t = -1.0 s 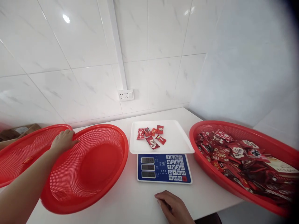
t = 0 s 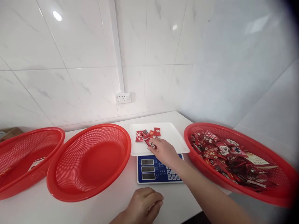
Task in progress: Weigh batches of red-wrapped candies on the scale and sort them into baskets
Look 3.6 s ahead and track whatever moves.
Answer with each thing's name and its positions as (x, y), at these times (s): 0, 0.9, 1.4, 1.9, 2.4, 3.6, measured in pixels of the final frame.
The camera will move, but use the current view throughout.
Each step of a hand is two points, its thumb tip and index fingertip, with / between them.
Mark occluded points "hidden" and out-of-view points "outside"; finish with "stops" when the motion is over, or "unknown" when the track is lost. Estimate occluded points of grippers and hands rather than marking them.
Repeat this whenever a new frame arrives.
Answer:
dark red candy packet with white label: (150, 142) (98, 169) stops
small narrow red candy: (157, 138) (151, 132) (134, 133) (95, 157) stops
red candy packet with white dots: (140, 136) (140, 136) (140, 136) (139, 135) (138, 132) (114, 158)
left hand: (159, 203)/(166, 203) (152, 192)/(156, 193) (152, 192)/(156, 194) (152, 194)/(156, 196) (154, 196)/(157, 196) (127, 170)/(129, 166)
right hand: (150, 146)/(149, 144) (148, 134)/(147, 128) (138, 136)/(138, 128) (137, 140)/(136, 138) (138, 134)/(134, 134) (141, 135)/(138, 133)

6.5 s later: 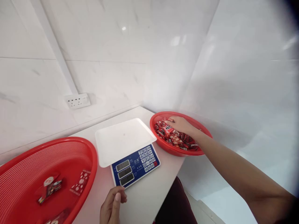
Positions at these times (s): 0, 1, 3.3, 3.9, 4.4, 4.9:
red candy with black character on white: (167, 128) (113, 141) stops
red packet with floral pattern: hidden hidden hidden hidden (163, 120) (144, 133)
right hand: (165, 121)/(170, 125) (116, 142)/(115, 141) (175, 141)/(166, 135) (175, 127)/(175, 123) (159, 122)/(157, 122) (136, 134)/(134, 127)

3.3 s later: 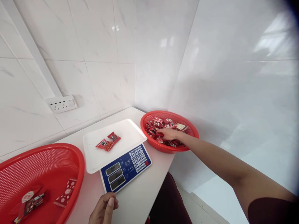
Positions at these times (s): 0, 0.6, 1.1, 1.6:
red packet with floral pattern: hidden hidden (153, 120) (136, 134)
right hand: (164, 140)/(156, 135) (163, 126)/(164, 122) (148, 122)/(146, 123) (125, 135)/(123, 128)

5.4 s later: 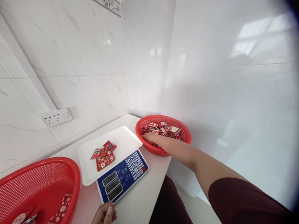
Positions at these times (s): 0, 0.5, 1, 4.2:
small red candy packet: hidden (155, 127) (135, 137) hidden

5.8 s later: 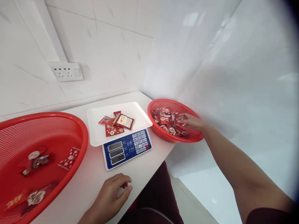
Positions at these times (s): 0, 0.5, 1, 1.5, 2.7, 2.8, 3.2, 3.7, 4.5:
red candy with round white logo: hidden hidden hidden (178, 121) (117, 123) (116, 126) stops
left hand: (130, 187)/(132, 185) (131, 186)/(133, 183) (131, 186)/(133, 184) (131, 183)/(132, 182) (128, 185)/(131, 182) (128, 185)/(131, 182) (129, 186)/(131, 183) (130, 186)/(132, 184) (125, 182)/(128, 181)
right hand: (178, 120)/(178, 117) (179, 116)/(178, 117) (178, 135)/(176, 133) (180, 124)/(177, 125) (121, 126)/(114, 119) (119, 131)/(114, 123) (123, 130)/(117, 126) (143, 158)/(142, 161) (140, 172)/(135, 171)

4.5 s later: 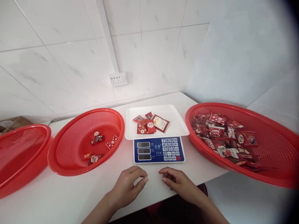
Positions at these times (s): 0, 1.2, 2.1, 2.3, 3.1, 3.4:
round red plastic basket: (87, 141) (87, 141) (87, 141) (87, 141) (28, 184) outside
left hand: (145, 178)/(148, 179) (162, 124)/(158, 113) (102, 114)/(94, 106) unknown

